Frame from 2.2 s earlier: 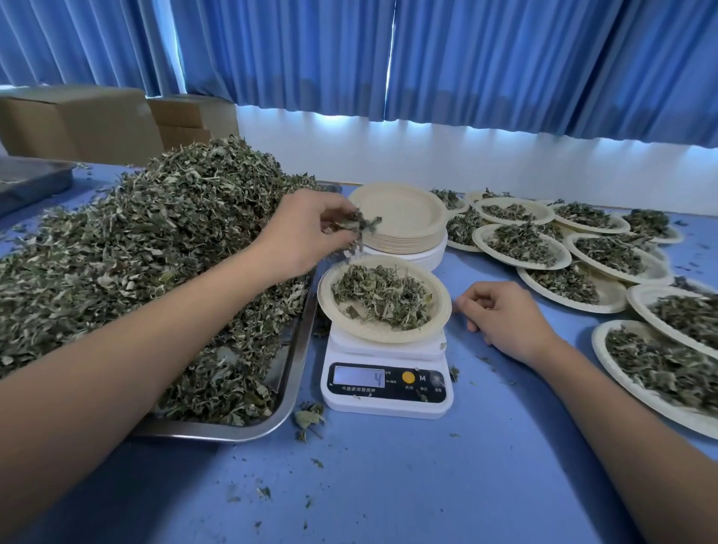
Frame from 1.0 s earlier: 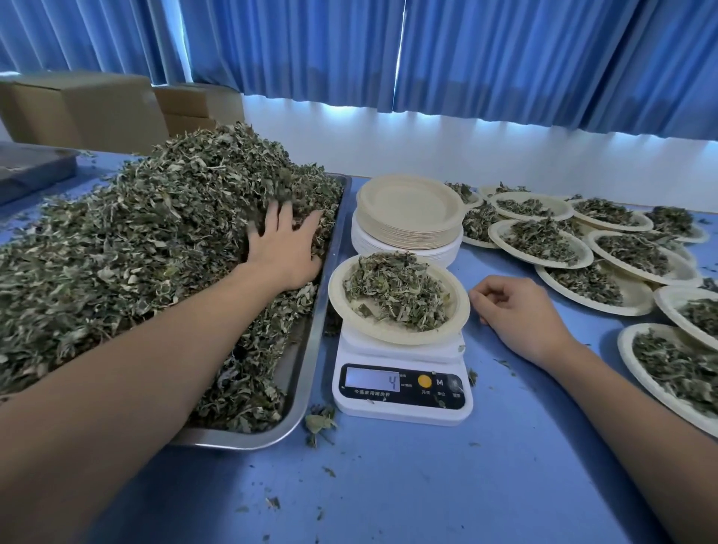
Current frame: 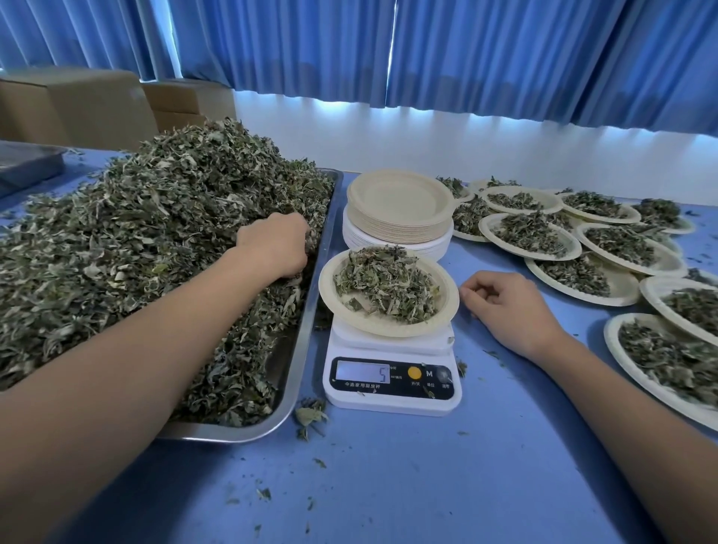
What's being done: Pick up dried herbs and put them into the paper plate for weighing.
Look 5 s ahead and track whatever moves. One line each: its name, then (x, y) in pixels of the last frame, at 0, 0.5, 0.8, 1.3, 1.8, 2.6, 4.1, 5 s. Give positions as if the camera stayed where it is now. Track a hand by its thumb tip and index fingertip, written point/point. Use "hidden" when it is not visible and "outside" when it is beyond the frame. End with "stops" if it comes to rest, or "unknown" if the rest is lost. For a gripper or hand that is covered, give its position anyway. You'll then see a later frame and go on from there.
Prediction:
pinch of dried herbs: hidden (300, 220) (297, 199) (335, 195) (382, 263) hidden hidden hidden
left hand: (296, 252)/(303, 234) (284, 231)/(303, 217) (281, 212)/(300, 199) (341, 207)/(352, 193) (386, 277)/(402, 265) (297, 288)/(296, 278) (297, 200)/(295, 205) (327, 210)/(344, 213)

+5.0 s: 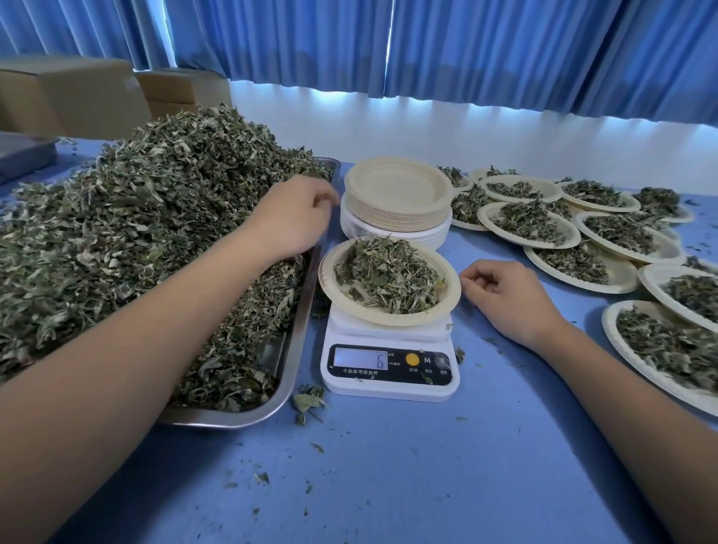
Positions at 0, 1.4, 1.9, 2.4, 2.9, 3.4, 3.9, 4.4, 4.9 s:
small pinch of dried herbs: hidden hidden hidden hidden hidden (324, 206) (393, 230) hidden hidden
left hand: (324, 197)/(342, 200) (290, 239)/(299, 229) (287, 227)/(302, 228) (288, 220)/(310, 221) (290, 213)/(303, 219) (329, 211)/(330, 212) (402, 231)/(400, 234) (397, 266)/(402, 240) (412, 247)/(418, 227)

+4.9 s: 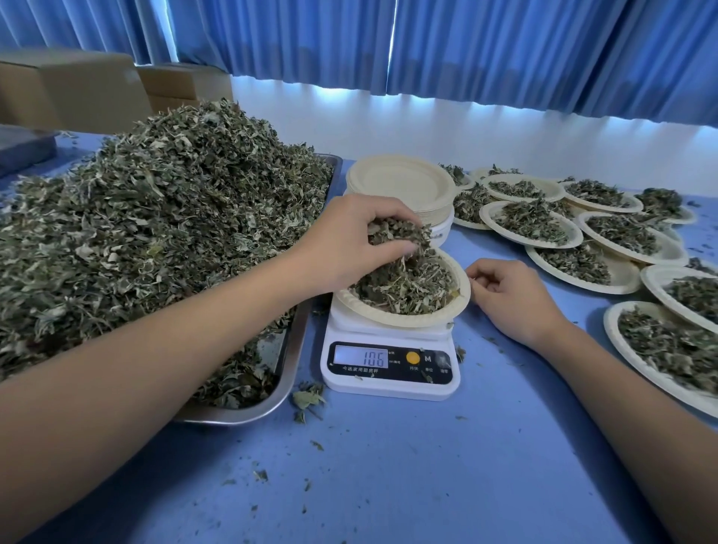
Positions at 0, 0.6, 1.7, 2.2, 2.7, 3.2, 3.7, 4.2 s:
large clump of dried herbs: hidden hidden (397, 244) (410, 221) (404, 209) (374, 181) (338, 173) hidden
left hand: (414, 245)/(421, 225) (406, 208)/(410, 212) (406, 254)/(404, 232) (408, 236)/(402, 219) (395, 225)/(386, 203) (367, 193)/(354, 176) (337, 184)/(322, 169) (289, 264)/(289, 252)

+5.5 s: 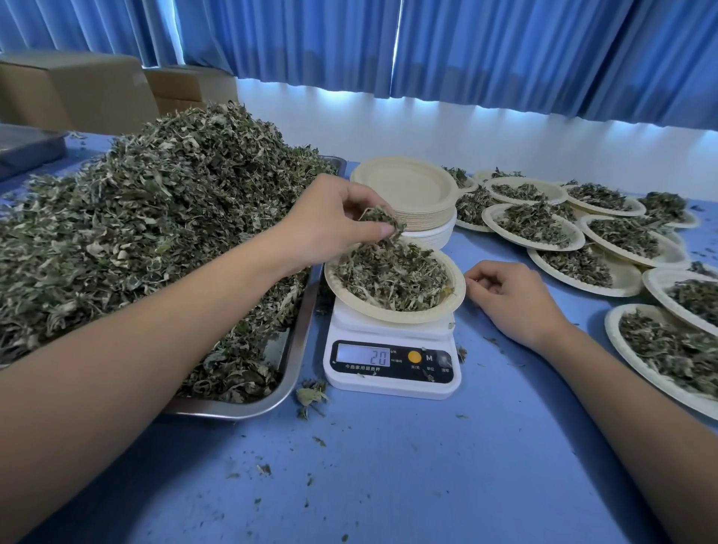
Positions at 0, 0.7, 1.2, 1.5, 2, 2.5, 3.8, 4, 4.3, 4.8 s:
pinch of dried herbs: (380, 222) (312, 193) hidden hidden hidden hidden hidden hidden hidden hidden
clump of dried herbs: hidden hidden hidden hidden (406, 282) (405, 266) (380, 192) (343, 201) hidden hidden
left hand: (389, 233)/(391, 219) (316, 201)/(316, 194) (327, 220)/(339, 207) (426, 251)/(428, 230) (418, 296)/(434, 272) (407, 263)/(420, 255) (370, 200)/(364, 181) (334, 205)/(329, 190) (293, 245)/(303, 245) (407, 296)/(409, 272)

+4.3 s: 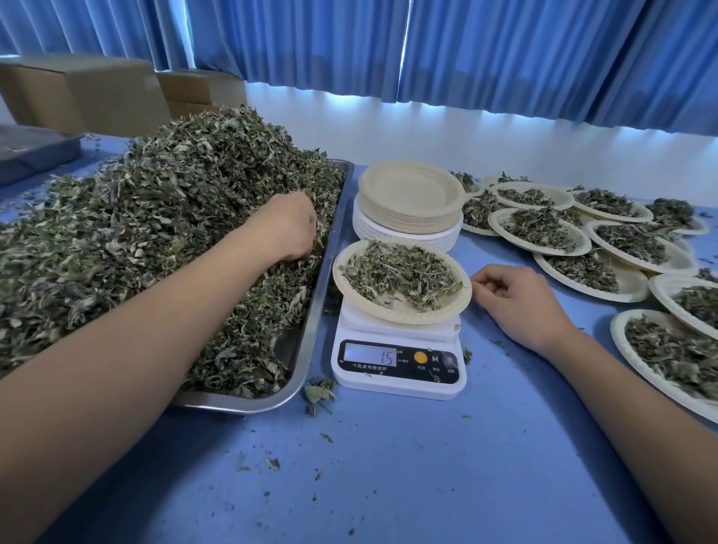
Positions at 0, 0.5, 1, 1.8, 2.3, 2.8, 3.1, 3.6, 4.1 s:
small clump of dried herbs: hidden (397, 280) (394, 236) (399, 225) (383, 206) hidden hidden hidden hidden
left hand: (302, 247)/(312, 246) (414, 297)/(416, 275) (406, 248)/(407, 234) (392, 239)/(401, 217) (380, 221)/(382, 200) (300, 242)/(312, 235) (386, 218)/(388, 220) (409, 271)/(414, 258) (399, 249)/(408, 245)

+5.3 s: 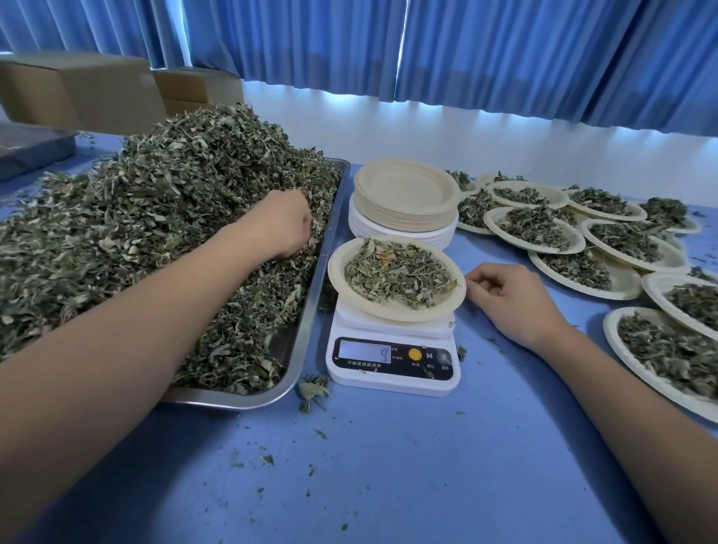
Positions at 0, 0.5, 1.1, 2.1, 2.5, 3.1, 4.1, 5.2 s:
stringy tuft of dried herbs: hidden hidden hidden (416, 255) (404, 232) (402, 220) hidden hidden
left hand: (293, 233)/(303, 245) (389, 215)/(393, 215) (403, 225)/(413, 214) (424, 256)/(429, 251) (410, 231)/(409, 223) (394, 210)/(392, 198) (300, 237)/(309, 237) (383, 242)/(381, 228)

